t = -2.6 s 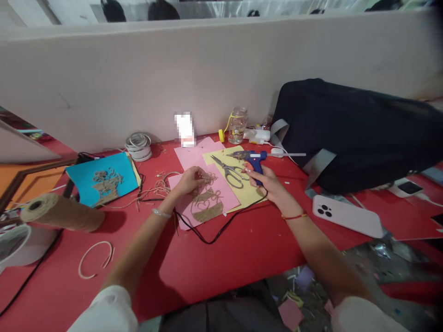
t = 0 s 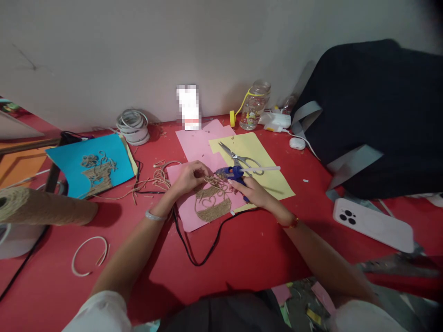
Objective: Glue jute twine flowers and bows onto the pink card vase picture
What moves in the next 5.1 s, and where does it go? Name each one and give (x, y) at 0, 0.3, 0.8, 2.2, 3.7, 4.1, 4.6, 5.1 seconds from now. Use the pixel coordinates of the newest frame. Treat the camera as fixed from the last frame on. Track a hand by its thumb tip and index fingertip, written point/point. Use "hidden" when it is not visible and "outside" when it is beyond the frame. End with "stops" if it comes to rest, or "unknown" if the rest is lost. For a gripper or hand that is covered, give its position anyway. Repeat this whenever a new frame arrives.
blue hot glue gun: (234, 174) (237, 172) (241, 167) (253, 161) (249, 164) (248, 164) (249, 162) (253, 162)
jute twine flower: (215, 182) (212, 181) (213, 178) (215, 171) stops
left hand: (210, 178)/(207, 177) (210, 177)/(206, 175) (213, 180)/(206, 174) (210, 171)/(208, 170) (205, 180)/(216, 170) (208, 181)/(217, 171) (206, 181)/(218, 165) (208, 181)/(218, 162)
right hand: (229, 180)/(232, 190) (231, 180)/(234, 186) (239, 170)/(232, 184) (247, 164)/(244, 177) (244, 167)/(241, 178) (243, 167)/(241, 178) (244, 166)/(243, 178) (248, 165)/(247, 178)

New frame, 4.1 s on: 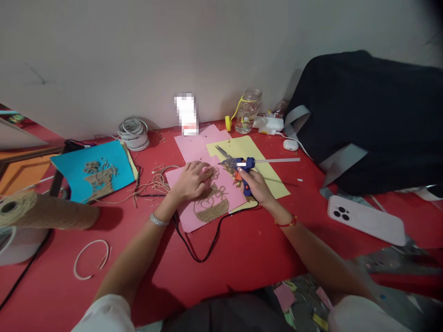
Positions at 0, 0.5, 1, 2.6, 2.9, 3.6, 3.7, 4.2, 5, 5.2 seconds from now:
blue hot glue gun: (243, 165) (244, 164) (247, 163) (287, 175) stops
silver scissors: (228, 156) (228, 156) (228, 156) (228, 156) (233, 164) (244, 163) (244, 160) (192, 203) (196, 194) (200, 190)
short jute twine strand: hidden hidden hidden (144, 181) (150, 169) (162, 161) (164, 162) (166, 156) (187, 171) (184, 168)
left hand: (206, 183)/(215, 173) (204, 183)/(215, 167) (206, 183)/(216, 165) (142, 183)/(140, 182) (151, 171)/(149, 168) (166, 162)/(166, 153) (167, 161)/(167, 154) (166, 154)/(162, 160) (190, 169)/(193, 170) (185, 168)/(187, 167)
right hand: (238, 168)/(237, 178) (239, 167)/(239, 179) (243, 166)/(243, 178) (293, 164)/(295, 177) (248, 170)/(251, 166) (235, 154)/(239, 157) (238, 150)/(234, 161) (208, 179)/(202, 221) (207, 177)/(204, 208) (211, 174)/(208, 207)

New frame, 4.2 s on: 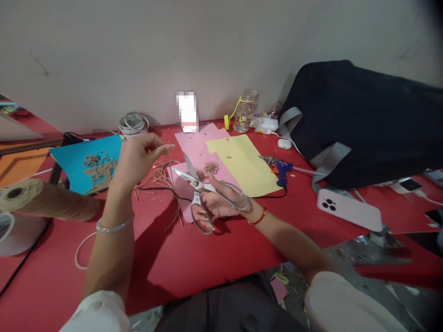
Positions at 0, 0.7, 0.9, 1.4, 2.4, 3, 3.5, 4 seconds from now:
silver scissors: (199, 187) (203, 181) (206, 177) (231, 158) (242, 153) stops
short jute twine strand: (171, 148) (193, 161) (190, 157) (187, 148) (189, 167) (203, 174) (212, 175) (178, 166)
left hand: (171, 146)/(166, 152) (195, 159)/(197, 160) (191, 157)/(192, 157) (183, 148)/(188, 143) (193, 165)/(190, 168) (207, 174)/(205, 178) (212, 174)/(216, 177) (183, 167)/(174, 167)
right hand: (210, 170)/(205, 209) (209, 170)/(207, 197) (212, 167)/(211, 196) (223, 152)/(232, 169) (235, 152)/(243, 169) (235, 156)/(246, 172) (234, 157)/(244, 173) (236, 151)/(239, 169)

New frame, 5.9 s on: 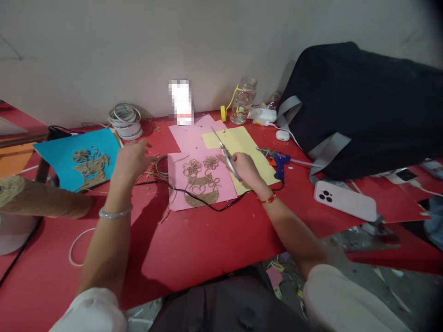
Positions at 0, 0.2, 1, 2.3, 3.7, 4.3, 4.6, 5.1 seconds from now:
blue hot glue gun: (280, 160) (280, 160) (290, 148) (241, 178) (237, 175) stops
silver scissors: (226, 153) (231, 145) stops
right hand: (216, 157)/(230, 168) (231, 147)/(237, 150) (280, 159)/(276, 163) (237, 190)/(239, 192) (231, 185)/(228, 184) (235, 190)/(231, 186) (232, 186)/(230, 186) (230, 184)/(227, 182)

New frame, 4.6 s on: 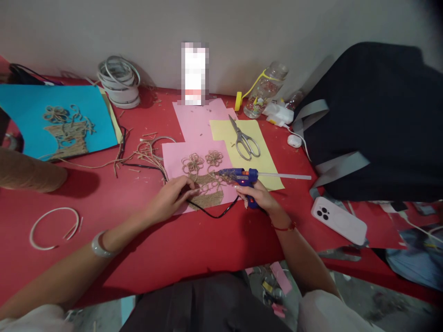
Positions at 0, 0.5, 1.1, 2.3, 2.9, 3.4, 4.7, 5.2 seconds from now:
right hand: (234, 187)/(231, 185) (233, 185)/(227, 180) (234, 184)/(230, 180) (247, 184)/(241, 188) (244, 182)/(234, 184) (242, 179)/(235, 187) (243, 182)/(245, 196) (244, 183)/(247, 199)

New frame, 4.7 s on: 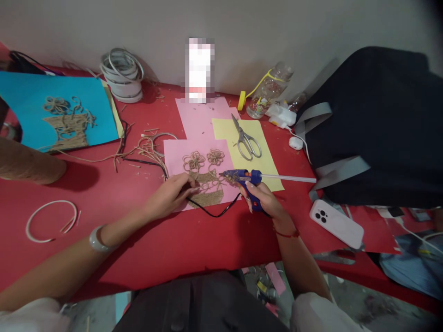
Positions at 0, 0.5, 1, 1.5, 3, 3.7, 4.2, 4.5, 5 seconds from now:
blue hot glue gun: (248, 178) (249, 179) (249, 180) (252, 180) (246, 177) (242, 177) (239, 177) (245, 179) (285, 176)
right hand: (244, 181)/(245, 196) (245, 183)/(247, 198) (246, 184)/(244, 197) (247, 184)/(246, 198) (240, 183)/(249, 197) (237, 181)/(243, 193) (232, 184)/(241, 196) (236, 186)/(245, 199) (294, 179)/(274, 194)

